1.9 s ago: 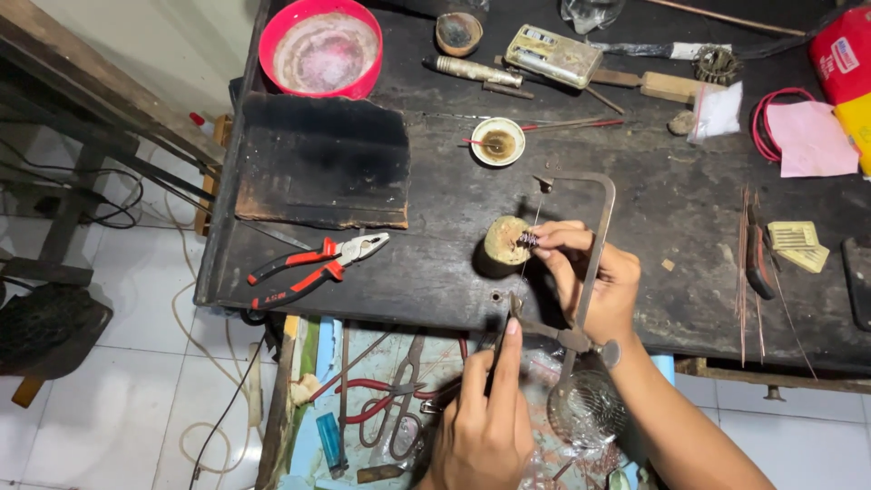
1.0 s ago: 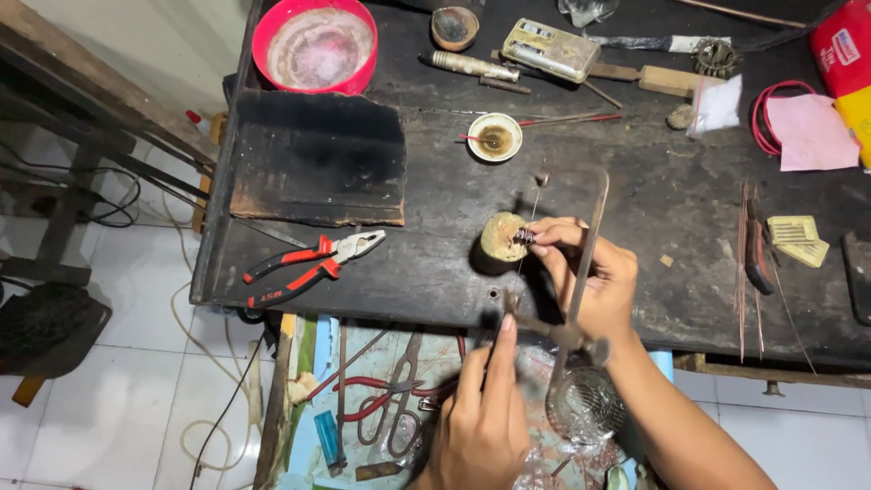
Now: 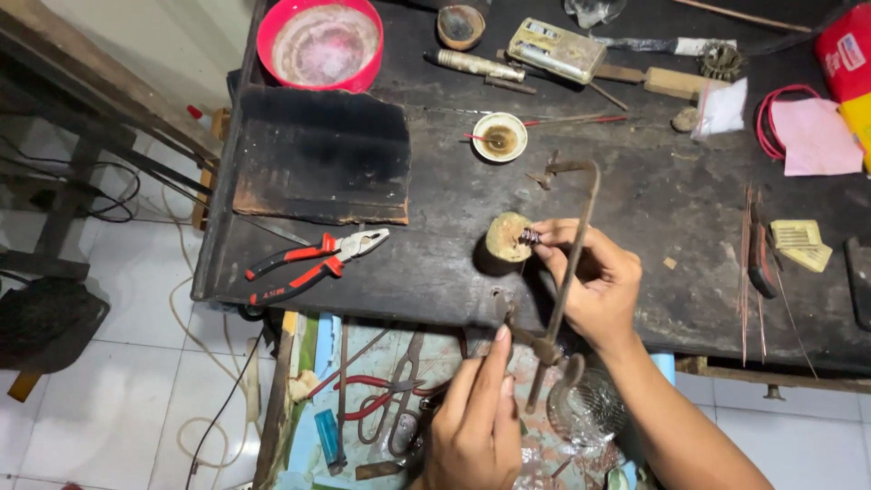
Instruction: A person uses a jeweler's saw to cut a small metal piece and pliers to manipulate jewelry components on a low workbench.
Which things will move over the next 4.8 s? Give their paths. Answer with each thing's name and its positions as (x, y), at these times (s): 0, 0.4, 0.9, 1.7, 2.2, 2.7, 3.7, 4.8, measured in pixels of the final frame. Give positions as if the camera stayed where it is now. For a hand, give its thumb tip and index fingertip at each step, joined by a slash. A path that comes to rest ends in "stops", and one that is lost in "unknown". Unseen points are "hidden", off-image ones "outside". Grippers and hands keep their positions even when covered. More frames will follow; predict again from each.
jeweler's saw: (533, 310) (538, 300) (495, 305) (487, 291) (483, 311) (483, 311) (388, 291) (384, 301)
small coiled copper jewelry piece: (529, 237) (528, 239) (530, 238) (530, 238) (530, 238) (530, 239) (558, 246) (554, 329)
small green wax block: hidden hidden (515, 432) (515, 432) (515, 432) (515, 432) (515, 432) (505, 375)
left hand: (503, 383)/(506, 331) (511, 369)/(512, 320) (499, 386)/(496, 338) (502, 376)/(497, 326) (492, 396)/(487, 344) (495, 396)/(491, 345) (394, 359)/(388, 320) (482, 391)/(500, 361)
right hand: (539, 243)/(546, 245) (543, 242)/(540, 240) (542, 243)/(545, 246) (544, 243)/(543, 248) (543, 243)/(543, 248) (543, 243)/(543, 247) (561, 259)/(593, 255) (554, 346)/(590, 315)

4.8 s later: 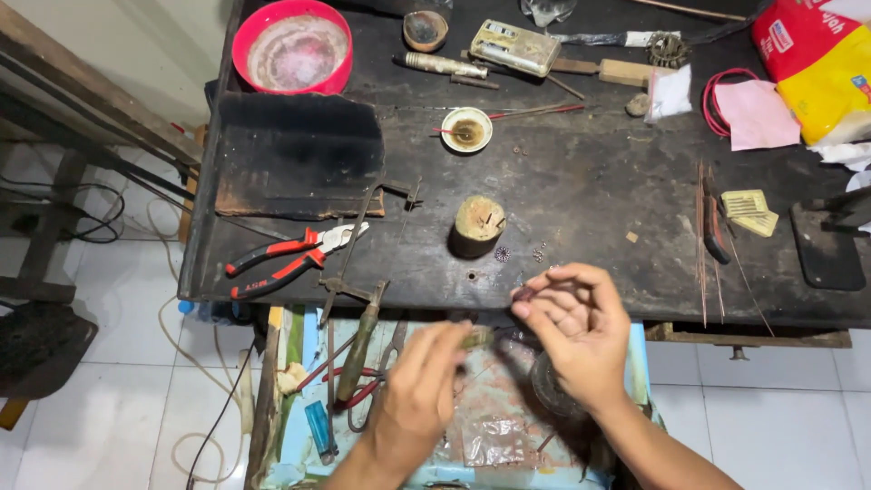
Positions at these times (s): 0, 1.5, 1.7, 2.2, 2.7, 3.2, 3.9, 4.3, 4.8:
jeweler's saw: (365, 280) (365, 280) (365, 280) (365, 280) (365, 280) (365, 280) (360, 272) (363, 272) (451, 296)
small coiled copper jewelry piece: (520, 295) (520, 359) (519, 358) (513, 353) (514, 352) (512, 336) (513, 272) (521, 220) (503, 211)
small green wax block: (475, 338) (477, 337) (476, 337) (474, 350) (476, 352) (457, 323) (476, 401) stops
left hand: (455, 355)/(470, 326) (501, 366)/(496, 345) (502, 367)/(497, 346) (492, 365)/(496, 356) (495, 368)/(499, 358) (474, 365)/(473, 336) (367, 352)/(346, 324) (361, 340)/(374, 319) (437, 368)/(437, 333)
right hand: (521, 311)/(552, 278) (536, 360)/(526, 354) (535, 357)/(525, 352) (535, 346)/(524, 344) (528, 343)/(510, 341) (534, 334)/(520, 327) (527, 277)/(526, 267) (533, 231)/(533, 222) (517, 213)/(518, 210)

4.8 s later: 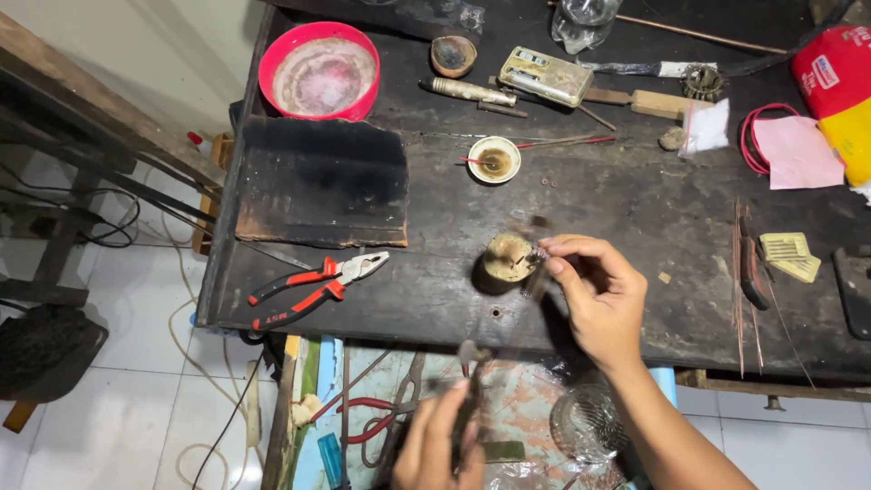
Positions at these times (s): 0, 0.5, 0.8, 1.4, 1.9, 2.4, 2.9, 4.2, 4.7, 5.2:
jeweler's saw: (483, 347) (532, 316) (535, 316) (538, 315) (538, 314) (541, 311) (539, 311) (552, 306) stops
left hand: (464, 419)/(467, 384) (495, 385)/(507, 333) (494, 386)/(508, 333) (503, 386)/(513, 336) (501, 388)/(512, 333) (506, 385)/(516, 330) (504, 384)/(515, 329) (515, 380)/(524, 328) stops
right hand: (553, 257)/(554, 255) (540, 256)/(540, 256) (541, 260)/(537, 259) (541, 259)/(539, 258) (540, 259)/(540, 255) (538, 262)/(540, 257) (538, 261)/(540, 256) (543, 262)/(540, 265) stops

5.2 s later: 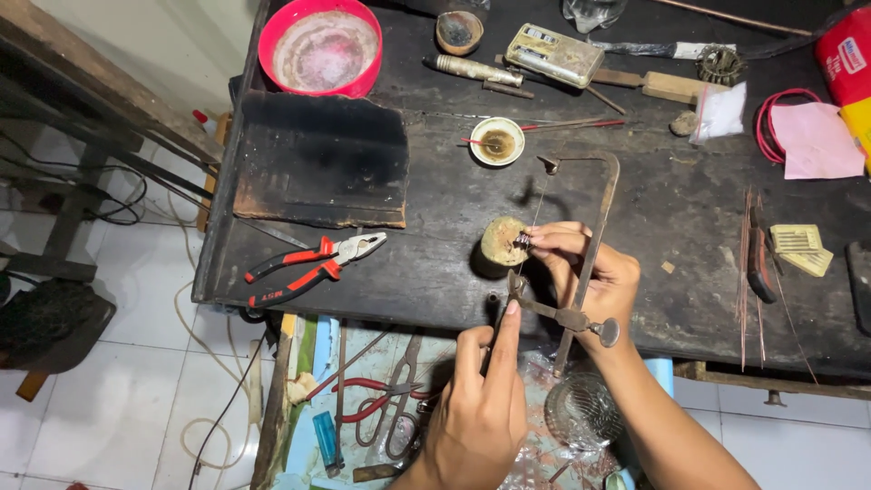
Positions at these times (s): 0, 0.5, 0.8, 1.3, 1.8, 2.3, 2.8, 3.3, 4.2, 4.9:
jeweler's saw: (546, 289) (542, 295) (539, 299) (533, 323) (531, 339) (532, 340) (538, 323) (544, 300) (530, 312) (525, 313)
left hand: (506, 365)/(517, 310) (499, 368)/(511, 316) (497, 372)/(510, 318) (482, 392)/(499, 337) (472, 403)/(493, 352) (474, 404)/(497, 353) (489, 385)/(503, 336) (497, 366)/(510, 318) (497, 379)/(499, 330) (488, 379)/(495, 332)

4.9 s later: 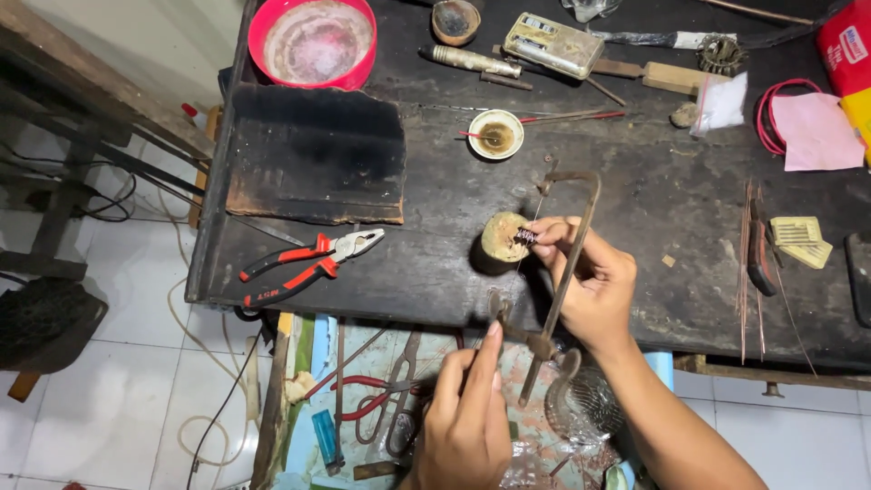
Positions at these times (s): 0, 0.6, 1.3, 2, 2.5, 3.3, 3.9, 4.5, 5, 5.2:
jeweler's saw: (528, 310) (542, 306) (528, 301) (465, 306) (471, 288) (466, 303) (395, 295) (387, 312) stops
small coiled copper jewelry piece: (525, 237) (524, 235) (523, 236) (523, 234) (523, 234) (523, 233) (550, 230) (546, 375) (557, 399) (559, 393)
left hand: (491, 378)/(497, 329) (474, 375)/(502, 327) (483, 362)/(495, 315) (461, 386)/(470, 344) (471, 366)/(484, 324) (466, 381)/(475, 338) (386, 356)/(398, 324) (526, 388)/(532, 359) (535, 398)/(542, 381) (539, 393)/(541, 374)
right hand: (541, 240)/(540, 246) (539, 244)/(540, 238) (537, 241)/(536, 240) (539, 240)/(537, 243) (538, 238)/(537, 241) (538, 238)/(535, 241) (563, 240)/(582, 232) (566, 380)/(606, 362) (698, 398)/(701, 392) (674, 444)/(680, 442)

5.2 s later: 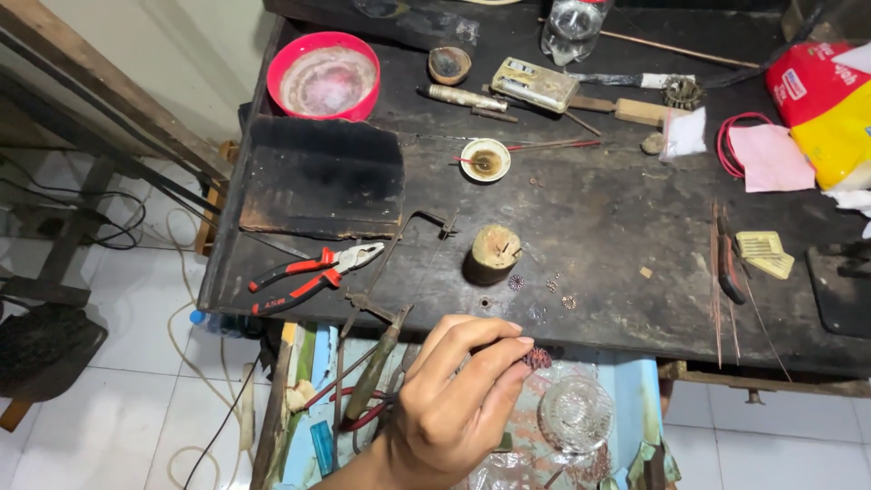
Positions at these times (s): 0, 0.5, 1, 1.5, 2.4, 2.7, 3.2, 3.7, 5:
jeweler's saw: (391, 299) (391, 299) (391, 299) (391, 299) (396, 296) (399, 292) (521, 305) (517, 302) (526, 290)
small coiled copper jewelry piece: (538, 358) (533, 354) (533, 367) (550, 384) (516, 236) (514, 241) stops
left hand: (521, 360)/(522, 342) (520, 359)/(516, 342) (525, 376)/(516, 359) (529, 384)/(536, 366) (387, 364)/(392, 345) (397, 367)/(402, 330) (478, 352)/(486, 315) (486, 358)/(490, 311) (497, 355)/(501, 308)
right hand: (672, 465)/(677, 462) (649, 446)/(663, 449) (759, 428)/(774, 448) (582, 398)/(595, 371) (530, 238)/(527, 237) (525, 242)/(524, 242) stops

